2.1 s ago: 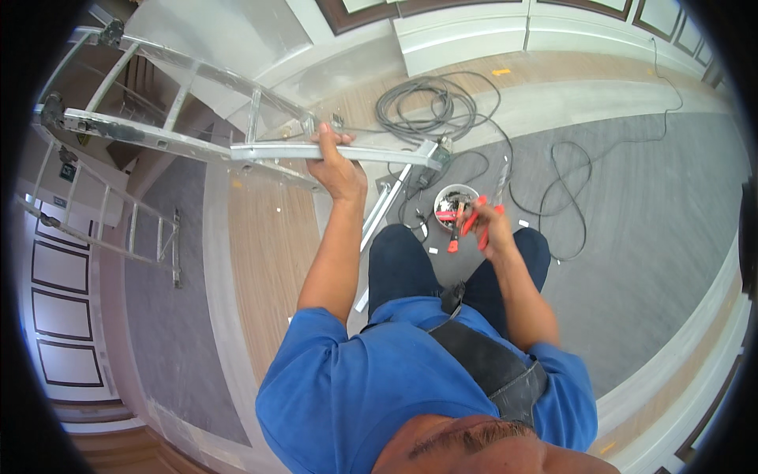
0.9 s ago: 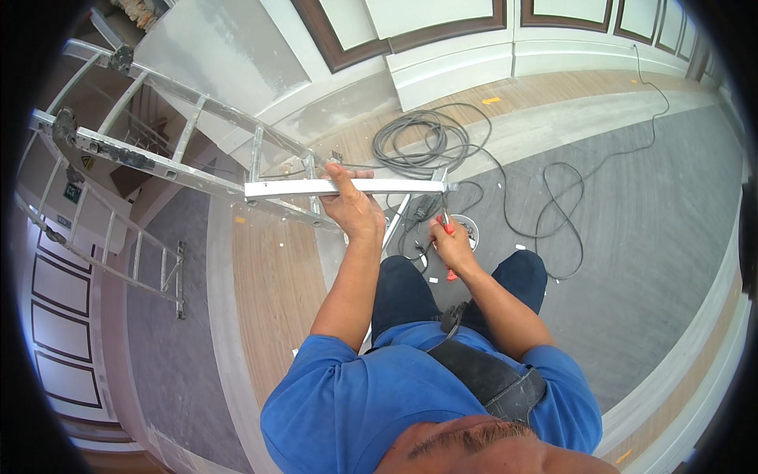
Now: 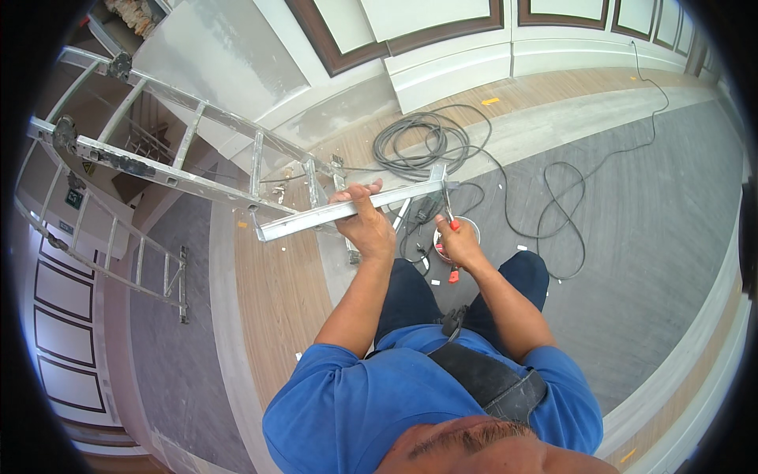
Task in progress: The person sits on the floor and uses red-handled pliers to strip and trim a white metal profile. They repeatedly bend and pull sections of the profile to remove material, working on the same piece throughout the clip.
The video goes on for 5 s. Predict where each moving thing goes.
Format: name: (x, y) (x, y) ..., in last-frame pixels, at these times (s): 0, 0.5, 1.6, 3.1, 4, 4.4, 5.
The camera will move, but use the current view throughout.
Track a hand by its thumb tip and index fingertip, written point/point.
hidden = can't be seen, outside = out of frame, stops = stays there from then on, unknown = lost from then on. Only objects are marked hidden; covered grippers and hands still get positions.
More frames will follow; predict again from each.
white metal profile: (358, 206) (361, 211) (362, 194) (359, 219) (372, 217) (369, 198) (334, 175)
red-handled pliers: (452, 220) (456, 224) (460, 232) (445, 228) (444, 218) (444, 218) (457, 241)
left hand: (353, 189)/(352, 197) (360, 191)/(355, 200) (343, 172)/(348, 177) (356, 211)/(373, 202) (365, 203)/(352, 170) (368, 175)/(354, 168) (313, 152)/(326, 127)
right hand: (437, 218)/(443, 237) (440, 220)/(446, 241) (441, 233)/(448, 247) (430, 227)/(433, 244) (434, 214)/(442, 224) (442, 218)/(452, 225) (444, 246)/(448, 248)

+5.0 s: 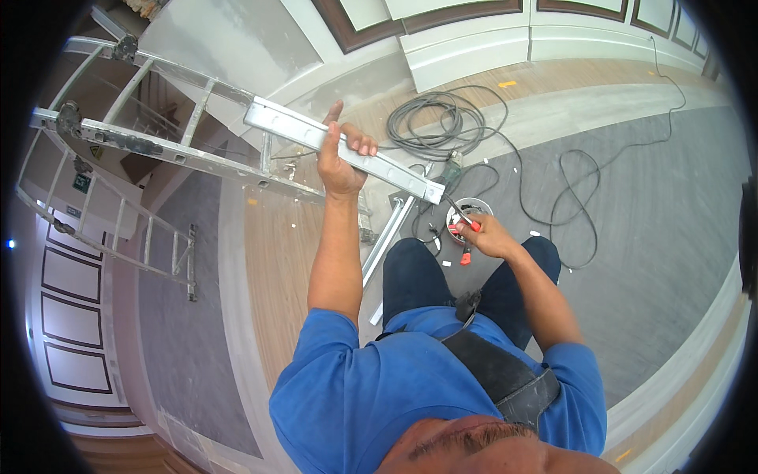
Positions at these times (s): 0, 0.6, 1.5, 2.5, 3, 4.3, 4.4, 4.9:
white metal profile: (348, 150) (380, 147) (399, 164) (398, 142) (393, 122) (517, 176) (517, 198) (396, 143)
red-handled pliers: (471, 223) (476, 222) (477, 232) (482, 228) (482, 214) (472, 210) (474, 210) (490, 205)
left hand: (327, 126)/(341, 101) (387, 131)/(394, 105) (359, 124)/(388, 119) (387, 107)/(409, 105) (368, 90)/(398, 89) (518, 184)/(525, 163) (524, 207)/(531, 186) (373, 111)/(390, 105)
right hand: (458, 227)/(462, 230) (464, 229)/(477, 237) (463, 232)/(464, 231) (467, 227)/(477, 239) (459, 217)/(470, 235) (461, 220)/(477, 235) (457, 221)/(472, 236) (474, 211)/(486, 226)

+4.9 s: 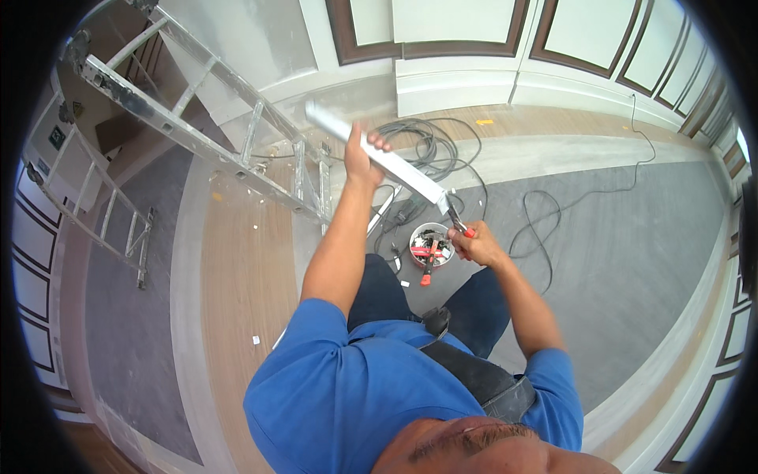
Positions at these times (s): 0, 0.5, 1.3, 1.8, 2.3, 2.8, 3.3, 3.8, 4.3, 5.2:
white metal profile: (383, 156) (409, 127) (363, 138) (346, 157) (358, 168) (374, 184) (373, 181) (362, 181) (338, 176) (347, 177)
red-handled pliers: (462, 228) (450, 237) (441, 271) (422, 290) (427, 278) (434, 303) (430, 280) (401, 289) (423, 272) (413, 264)
left hand: (368, 122)/(384, 120) (422, 114)/(429, 115) (339, 102)/(355, 97) (306, 125)/(339, 112) (315, 133)/(353, 121) (348, 137)/(369, 135) (346, 137)/(377, 127) (327, 138)/(354, 130) (299, 141)/(323, 136) (313, 142)/(337, 138)
right hand: (446, 231)/(455, 246) (433, 233)/(436, 245) (429, 267)/(439, 279) (419, 299)/(418, 298) (423, 286)/(414, 276) (443, 315)/(423, 308) (433, 296)/(420, 292) (393, 295)/(387, 290) (412, 282)/(405, 280) (400, 268)/(394, 269)

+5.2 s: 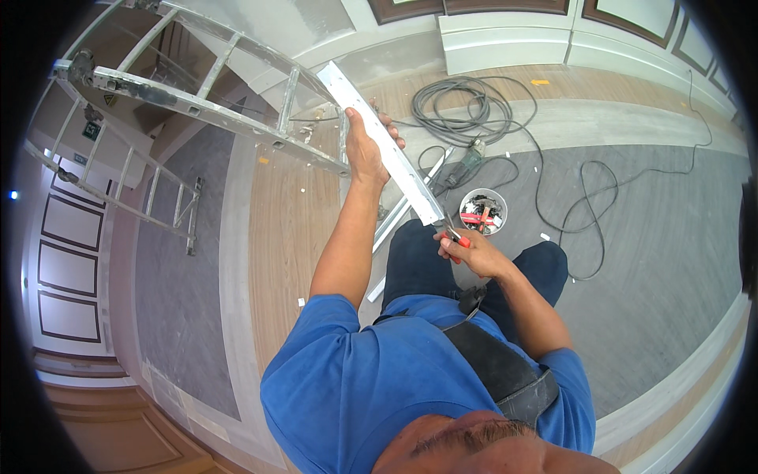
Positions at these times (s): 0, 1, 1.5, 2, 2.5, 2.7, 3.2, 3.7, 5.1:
red-handled pliers: (457, 238) (453, 248) (451, 248) (447, 248) (447, 249) (448, 249) (445, 248) (444, 252) (442, 231)
left hand: (345, 111)/(373, 104) (349, 115)/(379, 107) (346, 114)/(373, 103) (355, 117)/(381, 110) (359, 115)/(387, 120) (359, 114)/(384, 112) (362, 114)/(388, 114) (368, 121)/(392, 128) (386, 96)/(382, 107)
right hand: (443, 242)/(437, 242) (438, 250)/(450, 265) (435, 249)/(447, 267) (432, 248)/(427, 259) (430, 247)/(436, 265) (430, 245)/(438, 265) (429, 245)/(429, 261) (428, 248)/(425, 264) (424, 233)/(435, 248)

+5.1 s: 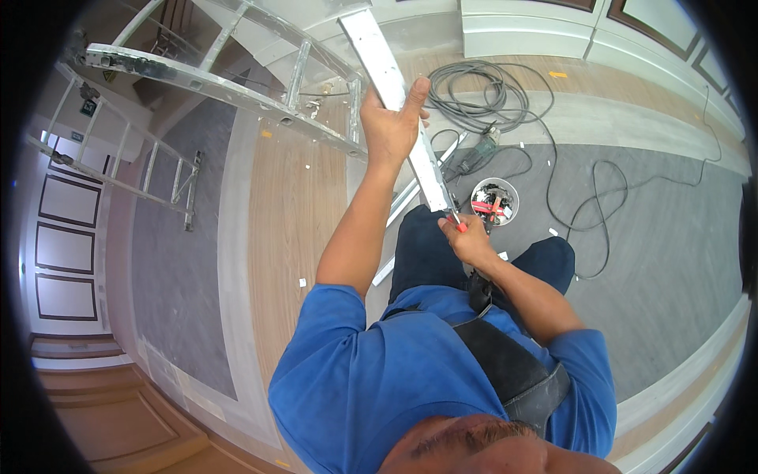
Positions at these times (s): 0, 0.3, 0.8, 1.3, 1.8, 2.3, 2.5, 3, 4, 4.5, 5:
white metal profile: (406, 118) (401, 133) (396, 125) (401, 128) (400, 128) (401, 127) (397, 127) (400, 131) (397, 131) (401, 134) (406, 136)
red-handled pliers: (458, 223) (458, 225) (463, 235) (465, 231) (461, 236) (458, 240) (456, 241) stops
left hand: (416, 79)/(409, 90) (413, 96)/(403, 101) (379, 81)/(382, 86) (401, 89)/(395, 89) (397, 94)/(396, 96) (401, 94)/(396, 94) (400, 95)/(394, 94) (411, 103)/(397, 94) (410, 103)/(393, 90) (413, 110)/(396, 94) (420, 113)/(402, 95)
right hand: (440, 224)/(450, 240) (441, 230)/(447, 241) (449, 243)/(448, 249) (449, 234)/(449, 241) (443, 240)/(447, 253) (439, 243)/(450, 260) (438, 244)/(445, 261) (435, 245)/(436, 258) (434, 245)/(437, 255) (433, 243)/(442, 259) (433, 244)/(437, 254)

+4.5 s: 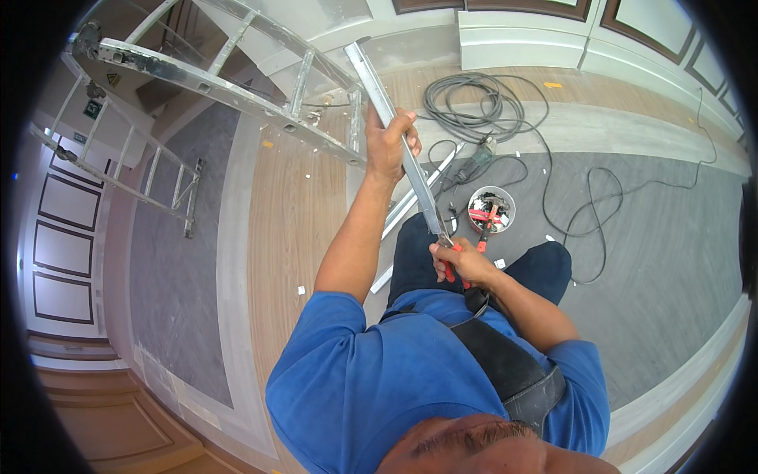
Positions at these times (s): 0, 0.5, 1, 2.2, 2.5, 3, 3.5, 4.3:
red-handled pliers: (450, 246) (450, 247) (451, 244) (452, 244) (454, 244) (457, 227) (462, 236) (459, 242)
left hand: (412, 116)/(396, 100) (418, 119)/(401, 102) (419, 118)/(399, 94) (417, 119)/(402, 102) (417, 120)/(378, 85) (389, 106)/(392, 113) (378, 95)/(392, 98) (378, 105)/(404, 102)
right hand: (431, 245)/(440, 261) (431, 247)/(435, 258) (434, 238)/(436, 255) (432, 246)/(446, 260) (435, 243)/(448, 257) (447, 228)/(457, 233) (447, 241)/(447, 246) (444, 246)/(448, 256)

